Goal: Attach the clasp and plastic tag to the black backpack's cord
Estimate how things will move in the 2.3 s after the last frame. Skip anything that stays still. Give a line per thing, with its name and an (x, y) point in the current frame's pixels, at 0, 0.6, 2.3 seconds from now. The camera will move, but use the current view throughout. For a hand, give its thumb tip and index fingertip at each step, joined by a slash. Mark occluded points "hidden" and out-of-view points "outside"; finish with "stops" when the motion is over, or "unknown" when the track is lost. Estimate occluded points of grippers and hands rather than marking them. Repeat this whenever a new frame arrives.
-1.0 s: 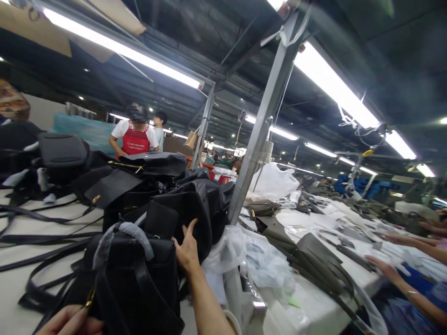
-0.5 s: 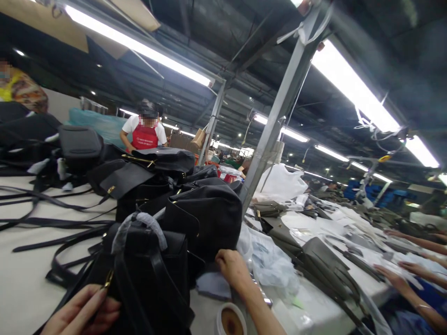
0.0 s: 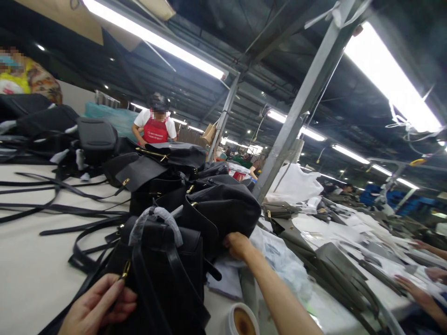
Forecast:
small translucent plastic tag: hidden (230, 248) (122, 311)
right hand: (222, 247)/(224, 246) (231, 255)/(237, 257) (138, 285)/(139, 284)

